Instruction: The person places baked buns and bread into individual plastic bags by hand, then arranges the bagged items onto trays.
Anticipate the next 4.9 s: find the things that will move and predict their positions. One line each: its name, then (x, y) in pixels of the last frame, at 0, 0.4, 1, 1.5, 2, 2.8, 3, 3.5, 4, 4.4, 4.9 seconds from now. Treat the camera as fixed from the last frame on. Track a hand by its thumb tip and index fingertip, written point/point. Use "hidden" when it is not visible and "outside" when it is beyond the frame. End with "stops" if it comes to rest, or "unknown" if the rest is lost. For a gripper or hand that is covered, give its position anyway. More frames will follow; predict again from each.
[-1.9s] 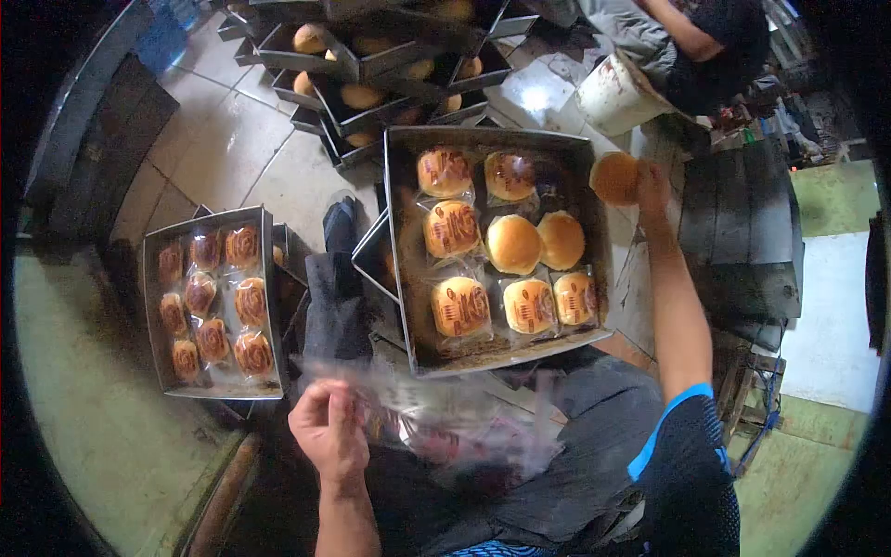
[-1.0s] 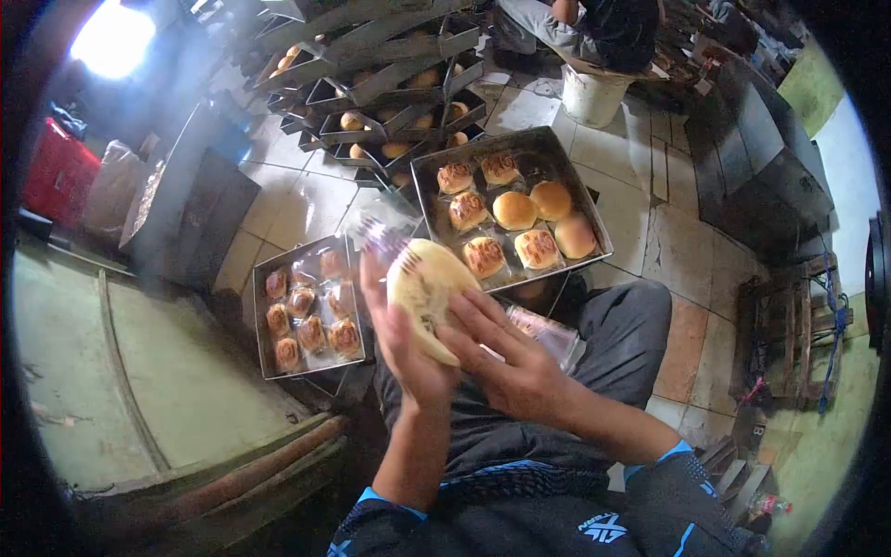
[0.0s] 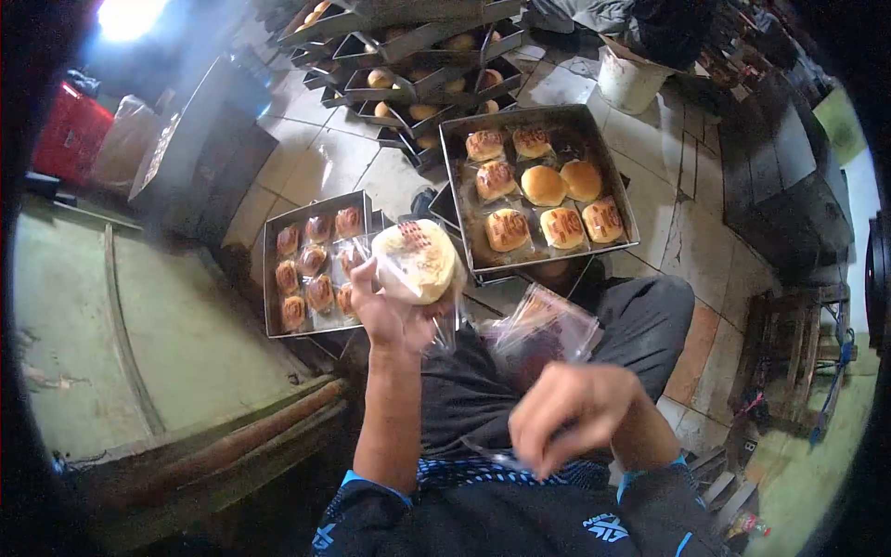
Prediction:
round golden bun: (414, 260) (486, 336) (428, 305) (446, 345) (468, 266) (569, 138) stops
clear printed plastic bag: (416, 273) (484, 327) (428, 314) (446, 347) (465, 267) (569, 138) stops
clear printed plastic bag: hidden hidden hidden hidden hidden (546, 305) (546, 307) (550, 328) (535, 351) (554, 311) (463, 266)
left hand: (375, 258)/(424, 233) (442, 322)/(443, 296) (382, 311)/(384, 310) (404, 362)/(404, 367) (363, 283)/(373, 280) (539, 305)/(526, 282) (549, 335)/(546, 283) (531, 339)/(526, 312) (527, 352)/(513, 296) (509, 287)/(511, 271) (408, 243)/(411, 252)
right hand: (555, 471)/(542, 468) (517, 302)/(512, 298) (450, 292)/(454, 287) (480, 331)/(487, 351) (470, 246)/(473, 232) (576, 307)/(576, 298) (575, 323)/(575, 312) (590, 314)/(586, 303) (555, 391)/(545, 384) (619, 287)/(618, 278) (579, 170)/(589, 173)

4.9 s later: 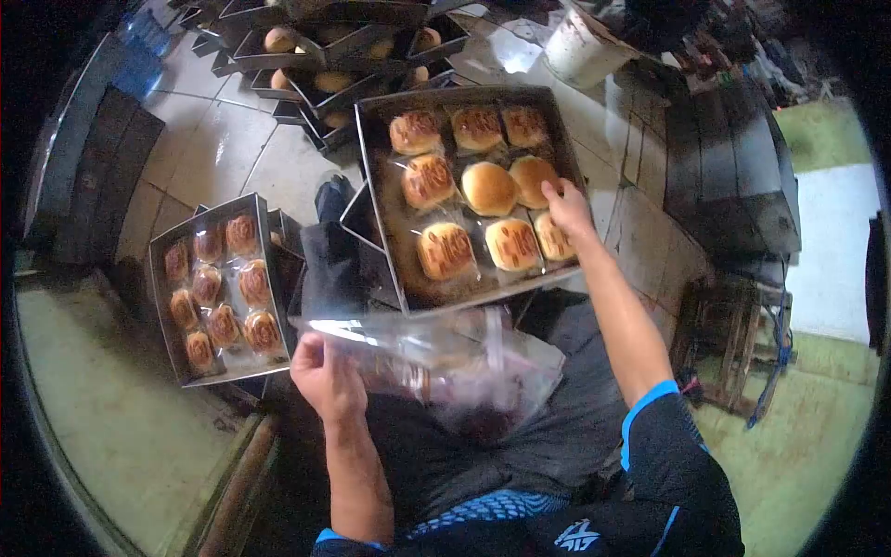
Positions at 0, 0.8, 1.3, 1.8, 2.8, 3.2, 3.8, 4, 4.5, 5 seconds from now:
round golden bun: (532, 181) (570, 187) (486, 362) (423, 430) (326, 372) (441, 421) (376, 381) (369, 341) (367, 410) (547, 183)
clear printed plastic bag: (411, 355) (430, 350) (408, 334) (344, 340) (332, 362) (429, 395) (381, 392) (370, 338) (364, 408) (547, 183)
left hand: (328, 330)/(335, 339) (323, 327)/(330, 329) (371, 361)/(373, 355) outside/(403, 476) (288, 467)/(336, 410) (420, 503)/(398, 454) (335, 456)/(333, 449) (294, 411)/(309, 411) (310, 460)/(322, 464) (347, 415)/(350, 408)
right hand: (545, 182)/(553, 181) (591, 166)/(579, 166) (541, 416)/(511, 365) (493, 552)/outside outside (503, 491)/(501, 479) (405, 438)/(415, 431) (409, 344)/(420, 364) (404, 472)/(388, 447) (572, 225)/(573, 225)

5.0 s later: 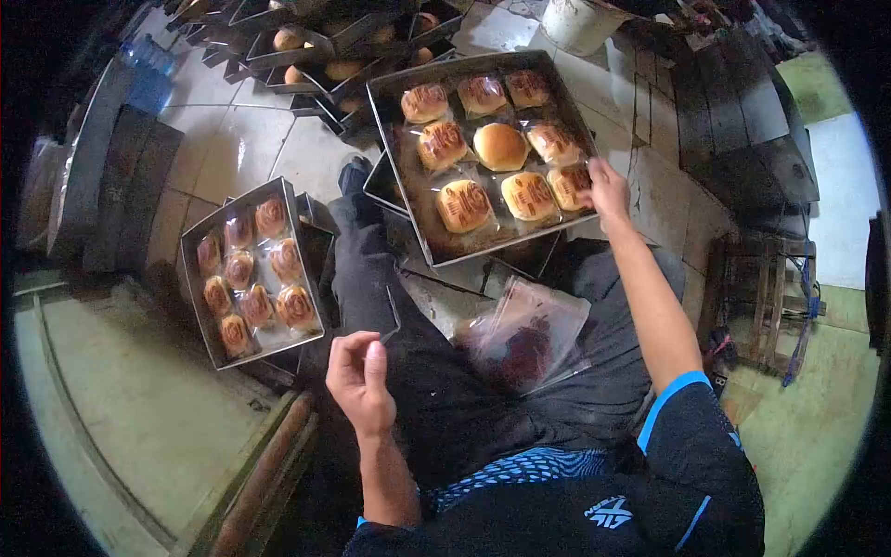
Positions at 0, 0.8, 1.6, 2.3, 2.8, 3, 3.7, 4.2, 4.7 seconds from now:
round golden bun: (500, 146) (500, 146) (502, 149) (501, 270) (451, 412) (454, 347) (372, 324) (461, 406) (400, 333)
clear printed plastic bag: hidden (556, 285) (404, 270) (426, 260) (336, 327) (420, 318) (376, 328) (460, 385) (408, 345)
left hand: (371, 342)/(374, 337) (533, 341)/(510, 258) (323, 266)/(330, 263) (387, 263)/(381, 245) (408, 517)/(428, 362) (550, 445)/(459, 347) (315, 378)/(361, 309) (407, 442)/(391, 419) (368, 372)/(365, 365)
right hand: (578, 165)/(581, 168) (645, 323)/(651, 318) (506, 128)/(525, 132) (525, 308)/(509, 269) (531, 480)/(487, 482) (515, 445)/(482, 415) (513, 417)/(507, 402) (536, 400)/(534, 392) (426, 334)/(430, 328)

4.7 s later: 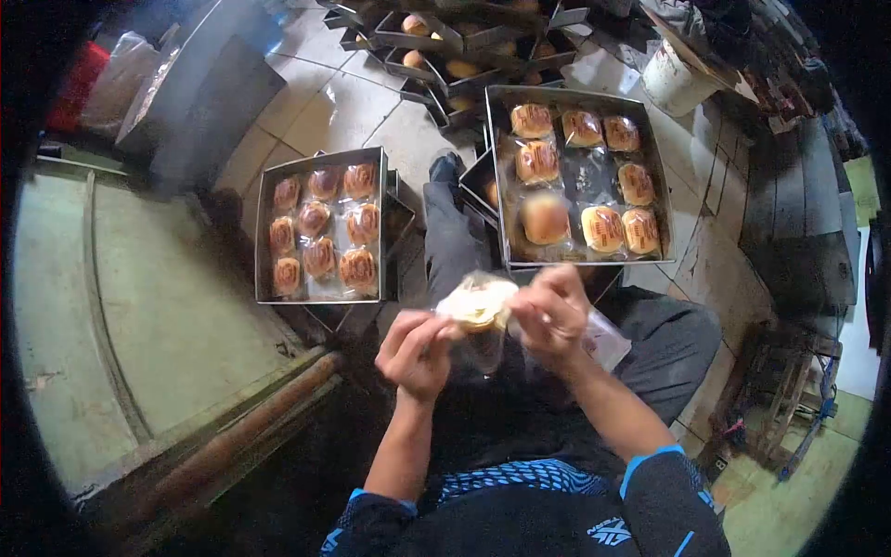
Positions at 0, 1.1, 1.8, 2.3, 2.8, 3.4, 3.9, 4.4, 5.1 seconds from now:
round golden bun: (621, 134) (621, 134) (625, 141) (340, 111) (295, 170) (303, 171) stops
round golden bun: (635, 184) (635, 184) (646, 186) (388, 137) (327, 183) stops
round golden bun: (477, 302) (559, 215) (603, 174) (337, 173) (302, 217) (310, 219) stops
round golden bun: hidden hidden hidden (579, 257) (579, 257) (579, 257) (579, 257) (579, 257) (615, 256)
square metal baking tray: (579, 177) (579, 177) (593, 179) (339, 204) (304, 234) stops
clear printed plastic bag: (621, 134) (621, 134) (625, 141) (340, 111) (295, 170) (303, 171) stops
clear printed plastic bag: (635, 184) (635, 184) (646, 186) (388, 137) (327, 183) stops
clear printed plastic bag: (477, 317) (557, 219) (599, 171) (339, 171) (303, 217) stops
clear printed plastic bag: hidden hidden hidden hidden hidden (568, 336) (592, 349) (516, 280) (512, 257)
left hand: (447, 321)/(444, 316) (380, 295)/(389, 289) (514, 235)/(518, 245) (295, 348)/(302, 340) (301, 330)/(304, 324) (554, 310)/(541, 266) (588, 341)/(587, 309) (463, 263)/(465, 262) (465, 247)/(467, 251)
right hand: (512, 300)/(515, 298) (582, 207)/(586, 204) (664, 327)/(662, 329) (669, 313)/(668, 330) (697, 388)/(690, 391) (601, 335)/(606, 324) (631, 350)/(632, 343) (617, 244)/(605, 258) (656, 248)/(629, 239)

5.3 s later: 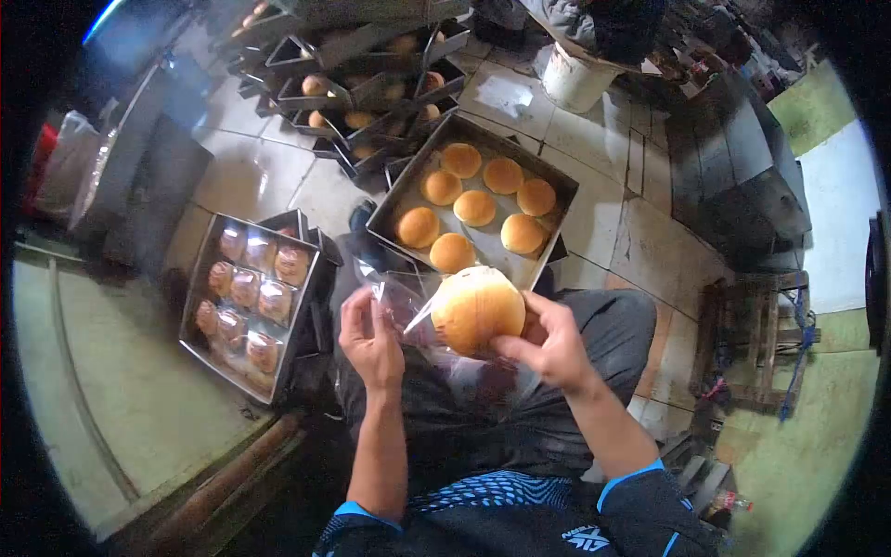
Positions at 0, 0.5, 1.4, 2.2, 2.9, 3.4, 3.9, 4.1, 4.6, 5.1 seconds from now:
round golden bun: (477, 312) (436, 390) (400, 308) (439, 355) (374, 335) (396, 365) (412, 316) (495, 268) stops
clear printed plastic bag: (415, 306) (359, 322) (398, 305) (433, 361) (380, 349) (395, 366) (408, 319) (496, 271) stops
clear printed plastic bag: hidden hidden hidden hidden hidden hidden hidden hidden (502, 348) (502, 381)
left hand: (370, 296)/(374, 285) (378, 493)/(373, 356) (358, 344)/(395, 291) (391, 354)/(438, 336) (330, 361)/(329, 355) (350, 400)/(355, 401) (324, 322)/(327, 313) (444, 312)/(436, 299) (497, 330)/(494, 319) (478, 384)/(472, 337)
right hand: (496, 343)/(492, 298) (463, 447)/(435, 446) (448, 428)/(433, 374) (473, 389)/(477, 366) (400, 339)/(404, 333) (429, 357)/(439, 376) (420, 323)/(423, 281) (514, 254)/(514, 258) (531, 346)/(524, 338) (550, 387)/(548, 383)

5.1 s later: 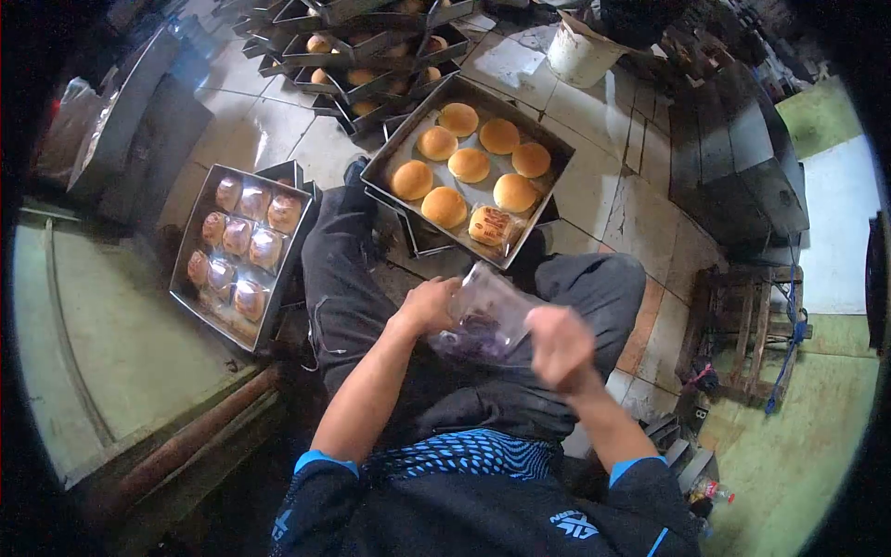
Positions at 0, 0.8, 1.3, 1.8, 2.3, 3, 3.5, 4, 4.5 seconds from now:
round golden bun: (515, 192) (515, 192) (513, 192) (466, 218) (398, 295) (401, 238) (432, 302) (384, 287) (350, 271)
clear printed plastic bag: (484, 327) (396, 203) (382, 224) (405, 234) (359, 259) (405, 257) (421, 290) (383, 284) (349, 282)
left hand: (461, 333)/(458, 286) (360, 203)/(364, 207) (325, 205)/(336, 206) (370, 206)/(373, 208) (336, 375)/(358, 244) (363, 229)/(389, 206) (371, 290)/(375, 259) (330, 279)/(331, 270) (322, 296)/(316, 292)
right hand: (533, 330)/(530, 324) (483, 184)/(493, 175) (509, 168)/(531, 180) (497, 236)/(480, 215) (438, 382)/(393, 342) (409, 369)/(405, 358) (453, 292)/(461, 276) (426, 258)/(428, 247) (386, 270)/(389, 260)

